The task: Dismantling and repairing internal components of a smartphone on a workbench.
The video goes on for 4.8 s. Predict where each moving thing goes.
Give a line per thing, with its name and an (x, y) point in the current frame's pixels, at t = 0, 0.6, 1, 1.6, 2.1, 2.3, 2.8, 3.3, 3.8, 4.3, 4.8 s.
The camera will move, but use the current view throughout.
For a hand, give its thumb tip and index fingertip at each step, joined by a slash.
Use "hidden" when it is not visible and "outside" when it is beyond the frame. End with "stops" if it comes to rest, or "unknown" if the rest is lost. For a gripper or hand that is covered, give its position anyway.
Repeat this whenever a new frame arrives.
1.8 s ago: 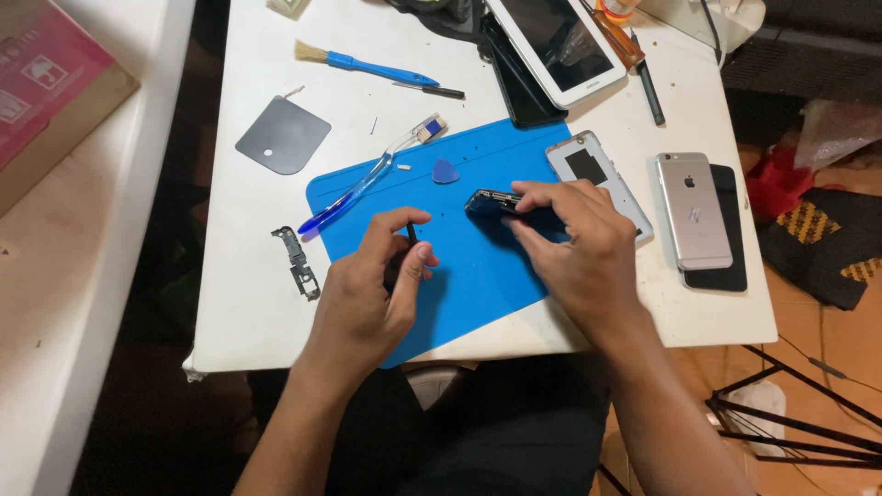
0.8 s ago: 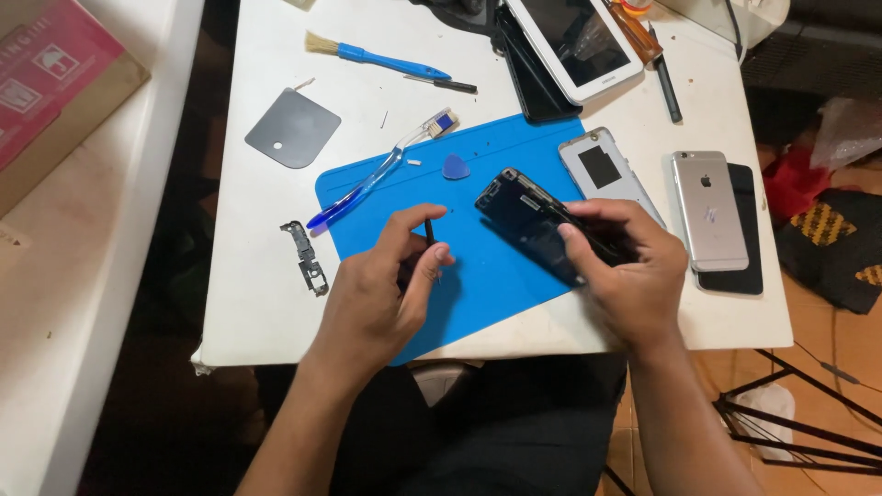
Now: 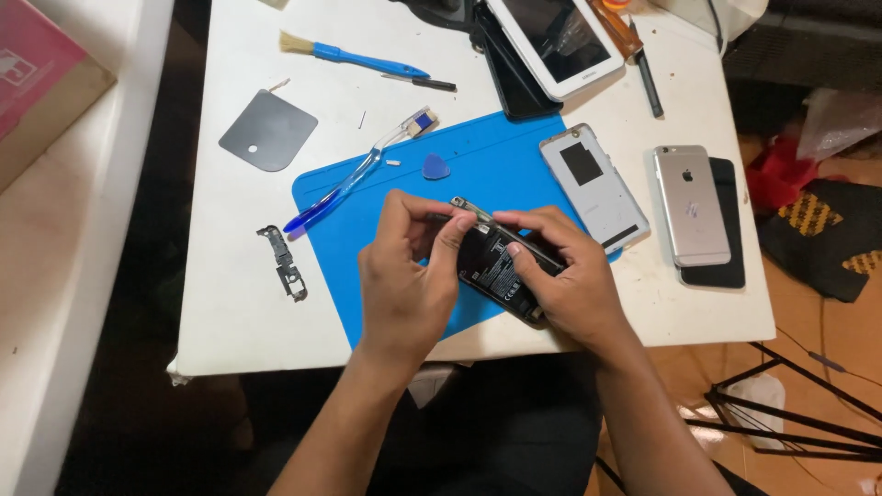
left hand: (468, 212)/(454, 211) (476, 222)/(462, 218) (486, 227)/(476, 222) (469, 222)/(481, 199) (492, 223)/(507, 185) (493, 234)/(499, 203) (491, 236)/(498, 197) (476, 235)/(481, 190) (486, 243)/(480, 217) (471, 233)/(460, 199) (479, 235)/(475, 214)
right hand: (509, 245)/(497, 213) (511, 241)/(497, 211) (509, 242)/(495, 210) (505, 241)/(490, 209) (504, 241)/(492, 208) (505, 241)/(493, 210) (503, 246)/(490, 212) (504, 247)/(490, 215) (503, 246)/(491, 215) (495, 257)/(502, 215) (497, 251)/(503, 221)

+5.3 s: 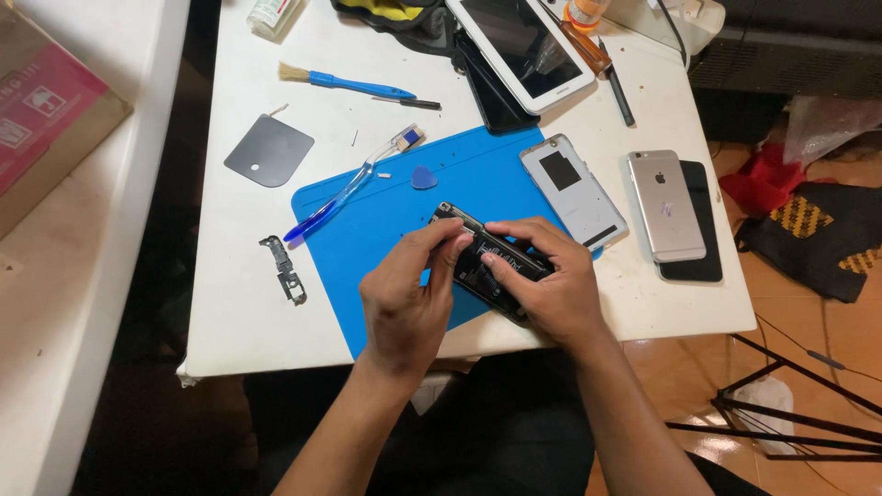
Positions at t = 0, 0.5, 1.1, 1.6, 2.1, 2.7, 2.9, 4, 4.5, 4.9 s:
opened black smartphone: (491, 265) (491, 264) (491, 264) (516, 246) (498, 242) (502, 259) (498, 261) stops
left hand: (462, 237)/(460, 217) (456, 241)/(478, 204) (467, 247)/(488, 226) (434, 229)/(433, 205) (406, 236)/(439, 211) (478, 246)/(468, 189) (481, 262)/(491, 214) (469, 258)/(481, 219) (473, 260)/(481, 220) (465, 258)/(470, 218)
right hand: (485, 255)/(487, 223) (485, 254)/(488, 224) (485, 255)/(487, 224) (503, 246)/(513, 234) (497, 246)/(483, 252) (507, 254)/(519, 214) (501, 252)/(505, 227) (500, 250)/(501, 230) stops

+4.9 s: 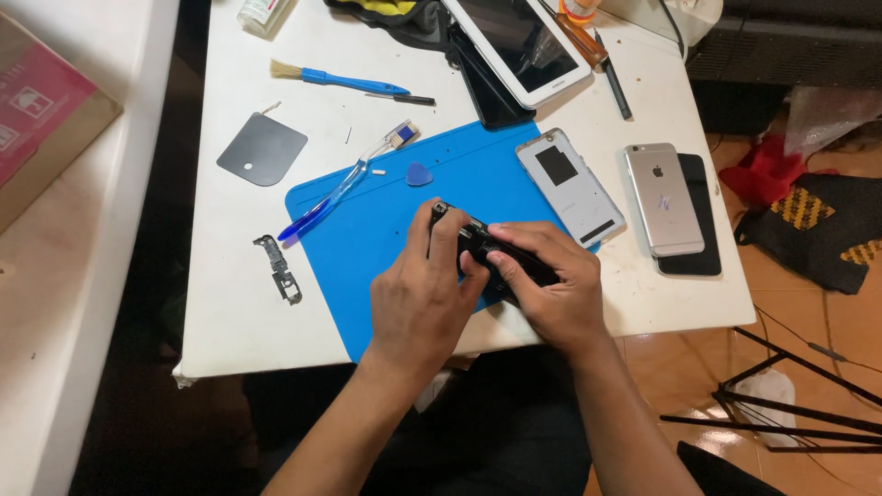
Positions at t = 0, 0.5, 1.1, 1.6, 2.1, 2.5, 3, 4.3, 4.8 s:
opened black smartphone: (491, 254) (490, 249) (488, 252) (488, 253) (492, 255) (496, 257) (506, 210) (503, 228) (501, 237)
left hand: (461, 255)/(465, 215) (466, 256)/(480, 222) (467, 250)/(470, 214) (473, 239)/(465, 224) (481, 243)/(468, 218) (482, 244)/(473, 223) (441, 234)/(453, 208) (491, 241)/(455, 182) (492, 245)/(448, 191)
right hand: (491, 250)/(492, 231) (495, 244)/(492, 235) (491, 248)/(476, 234) (491, 242)/(480, 228) (496, 245)/(489, 228) (502, 246)/(487, 231) (510, 212)/(487, 210) (506, 239)/(492, 206) (500, 245)/(490, 222)

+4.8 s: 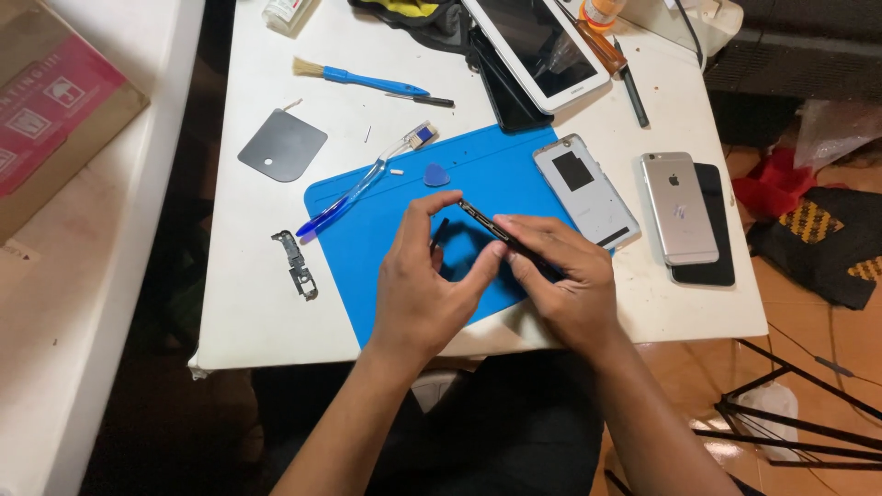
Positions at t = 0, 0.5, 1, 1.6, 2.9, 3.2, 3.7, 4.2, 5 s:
left hand: (501, 249)/(458, 194) (497, 252)/(462, 201) (481, 254)/(479, 177) (472, 252)/(471, 215) (446, 230)/(459, 207) (450, 235)/(458, 195) (456, 234)/(458, 195) (460, 237)/(463, 199) (472, 263)/(465, 209)
right hand: (509, 249)/(500, 226) (497, 252)/(491, 231) (496, 258)/(490, 239) (488, 245)/(484, 249) (475, 257)/(521, 179) (483, 257)/(517, 182) (490, 263)/(504, 206) (499, 264)/(504, 223) (485, 263)/(493, 190)

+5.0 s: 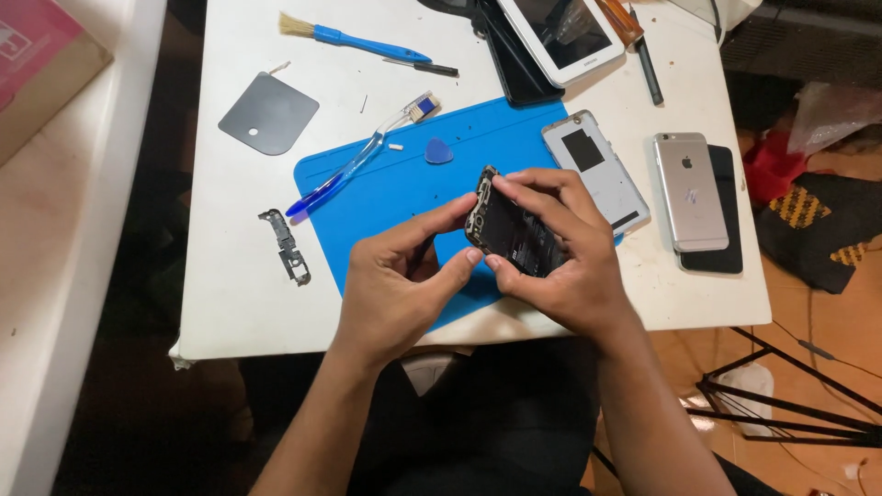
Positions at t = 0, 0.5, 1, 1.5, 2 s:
opened black smartphone: (517, 233) (502, 229) (492, 245) (483, 243) (480, 244)
left hand: (474, 254)/(469, 197) (449, 234)/(459, 180) (441, 224)/(445, 180) (442, 224)/(454, 210) (453, 269)/(451, 267)
right hand: (488, 254)/(500, 177) (491, 264)/(516, 189) (504, 315)/(515, 236) (483, 317)/(506, 242) (469, 319)/(506, 229)

